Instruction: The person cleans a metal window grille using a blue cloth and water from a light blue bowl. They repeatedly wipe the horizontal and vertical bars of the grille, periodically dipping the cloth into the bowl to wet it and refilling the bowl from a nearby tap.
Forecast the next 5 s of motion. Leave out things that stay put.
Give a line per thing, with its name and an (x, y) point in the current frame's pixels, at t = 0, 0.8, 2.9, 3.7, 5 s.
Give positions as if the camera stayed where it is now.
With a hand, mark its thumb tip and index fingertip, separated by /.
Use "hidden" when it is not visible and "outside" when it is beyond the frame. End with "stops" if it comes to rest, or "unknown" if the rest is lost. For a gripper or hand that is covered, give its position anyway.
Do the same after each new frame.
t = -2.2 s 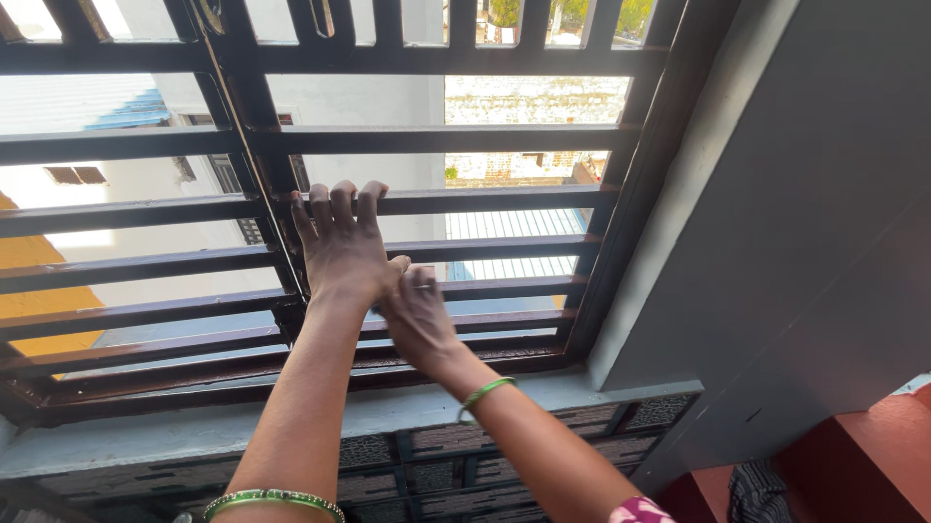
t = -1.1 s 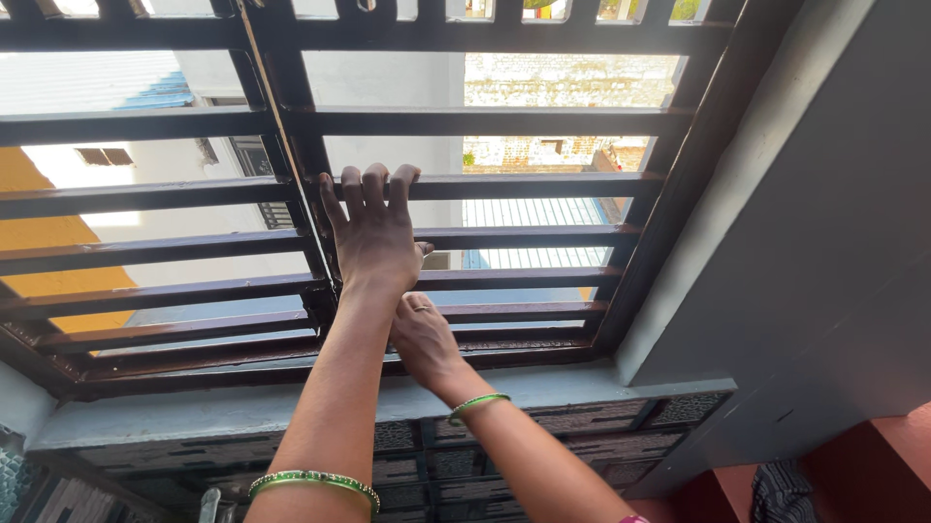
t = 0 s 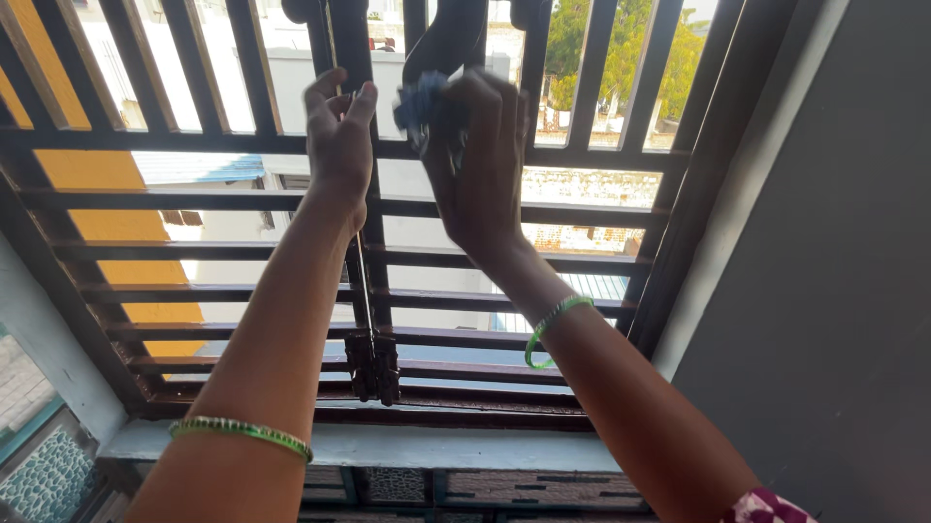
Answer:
blue cloth: (422, 110) (356, 100) hidden (352, 102) (310, 88)
left hand: (368, 85)/(349, 71) (303, 124)/(267, 97) (288, 97)/(246, 41) (278, 52)/(278, 65) (216, 61)/(305, 95)
right hand: (435, 129)/(453, 91) (368, 122)/(344, 102) (211, 77)/(204, 60) (366, 142)/(347, 116) (327, 109)/(320, 76)

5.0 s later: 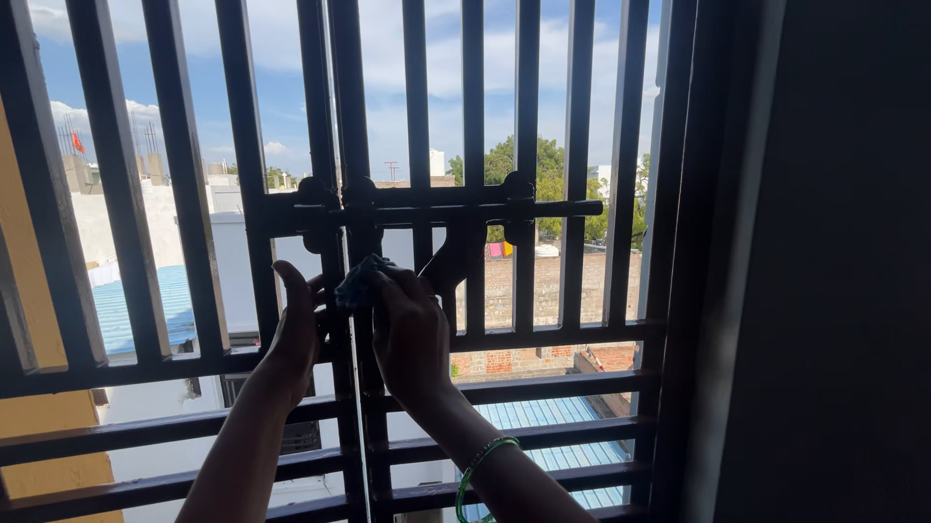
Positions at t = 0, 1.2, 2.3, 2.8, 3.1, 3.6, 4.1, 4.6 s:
blue cloth: (362, 283) (386, 293) (433, 328) (428, 312) (403, 313) (395, 377) (417, 429) (484, 444)
left hand: (279, 268)/(340, 281) (315, 266)/(378, 279) (409, 282)/(368, 272) (414, 292)/(367, 273) (394, 270)/(366, 275) (428, 293)/(365, 270) (442, 300)/(372, 263) (435, 301)/(364, 263)
right hand: (376, 299)/(371, 273) (368, 326)/(378, 315) (418, 351)/(436, 315) (411, 337)/(435, 313) (404, 335)/(412, 309) (394, 387)/(402, 371) (426, 443)/(428, 432) (489, 452)/(495, 431)

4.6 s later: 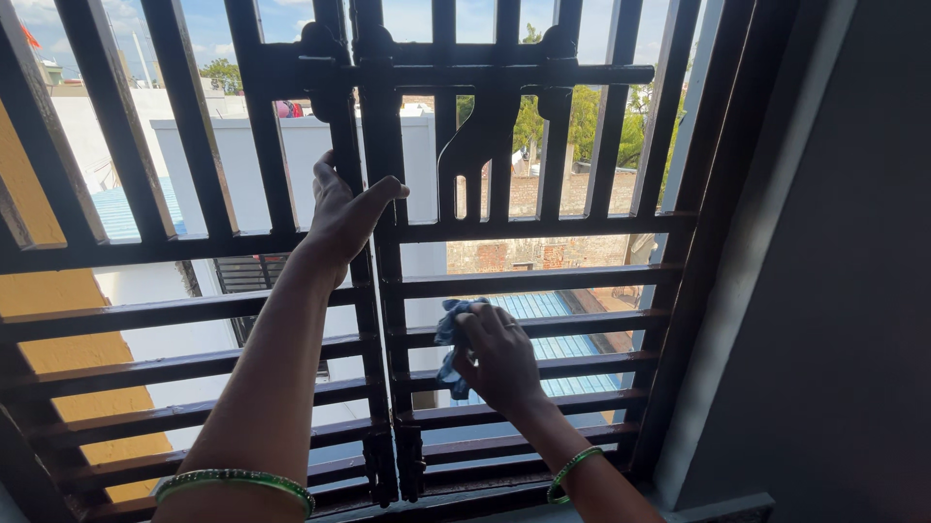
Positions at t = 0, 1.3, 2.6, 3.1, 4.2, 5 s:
blue cloth: (457, 337) (542, 313) (245, 324) (61, 336) (217, 358) (276, 350)
left hand: (406, 195)/(325, 156) (509, 355)/(512, 294) (270, 341)/(221, 316) (87, 336)/(49, 345) (228, 365)/(204, 350) (275, 357)/(257, 341)
right hand: (462, 344)/(467, 325) (539, 312)/(555, 293) (313, 366)/(309, 304) (311, 361)/(310, 294) (338, 361)/(320, 286) (308, 357)/(317, 282)

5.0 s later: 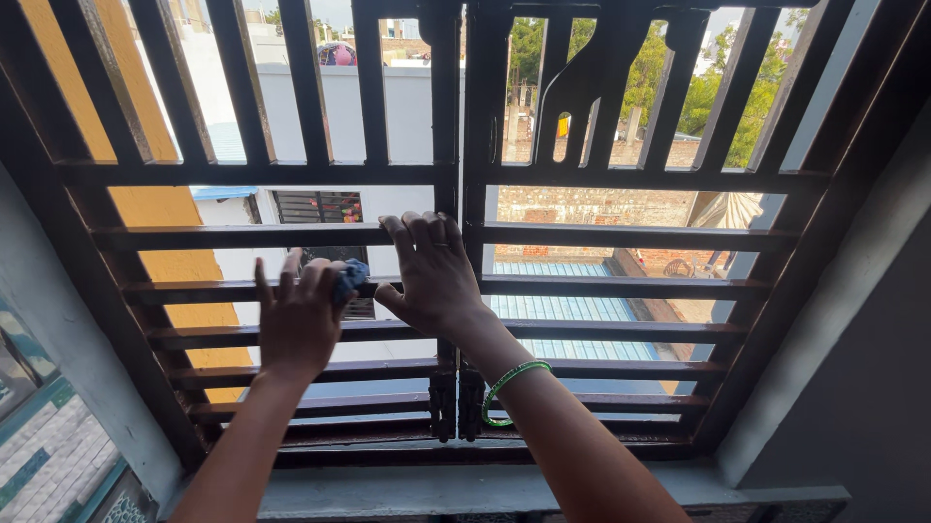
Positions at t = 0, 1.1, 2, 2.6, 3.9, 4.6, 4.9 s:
blue cloth: (348, 283) (288, 331) (242, 364) (208, 388) hidden (418, 413) (350, 415)
left hand: (347, 291)/(330, 274) (315, 354)/(302, 325) (226, 340)/(231, 330) (229, 405)/(222, 400) (444, 396)/(441, 377) (405, 426)/(411, 394) (339, 428)/(350, 396)
right hand: (382, 292)/(392, 217) (385, 294)/(403, 214) (401, 297)/(403, 217) (410, 383)/(393, 332) (365, 384)/(400, 323) (387, 394)/(405, 321) (390, 399)/(403, 323)

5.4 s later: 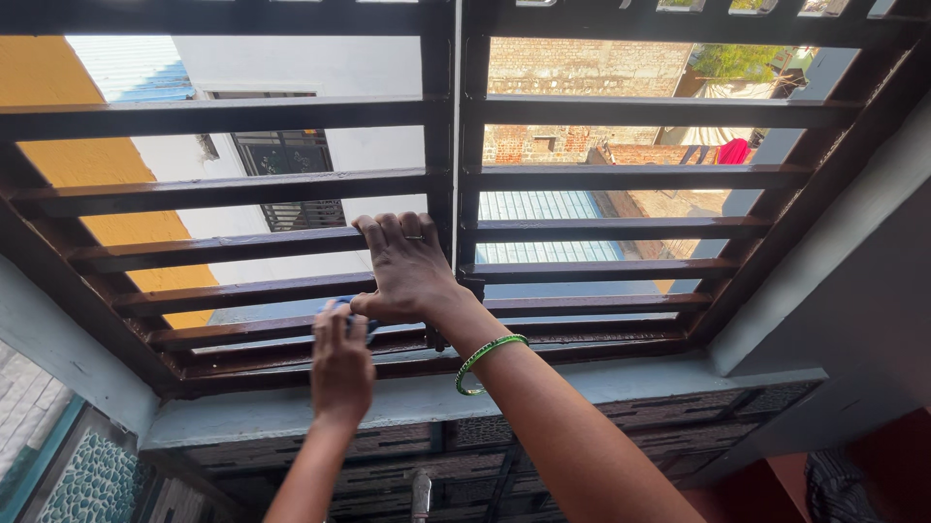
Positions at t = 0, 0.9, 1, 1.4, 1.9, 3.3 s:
blue cloth: (349, 317) (509, 313) (545, 318) (622, 345) (610, 319) (616, 325)
left hand: (357, 343)/(365, 308) (520, 305)/(501, 289) (551, 311)/(534, 296) (618, 321)/(616, 320) (583, 298)/(576, 292) (599, 294)/(598, 296)
right hand: (360, 312)/(363, 223) (525, 295)/(513, 287) (565, 305)/(551, 294) (642, 325)/(625, 309) (630, 309)/(616, 293) (671, 307)/(663, 283)

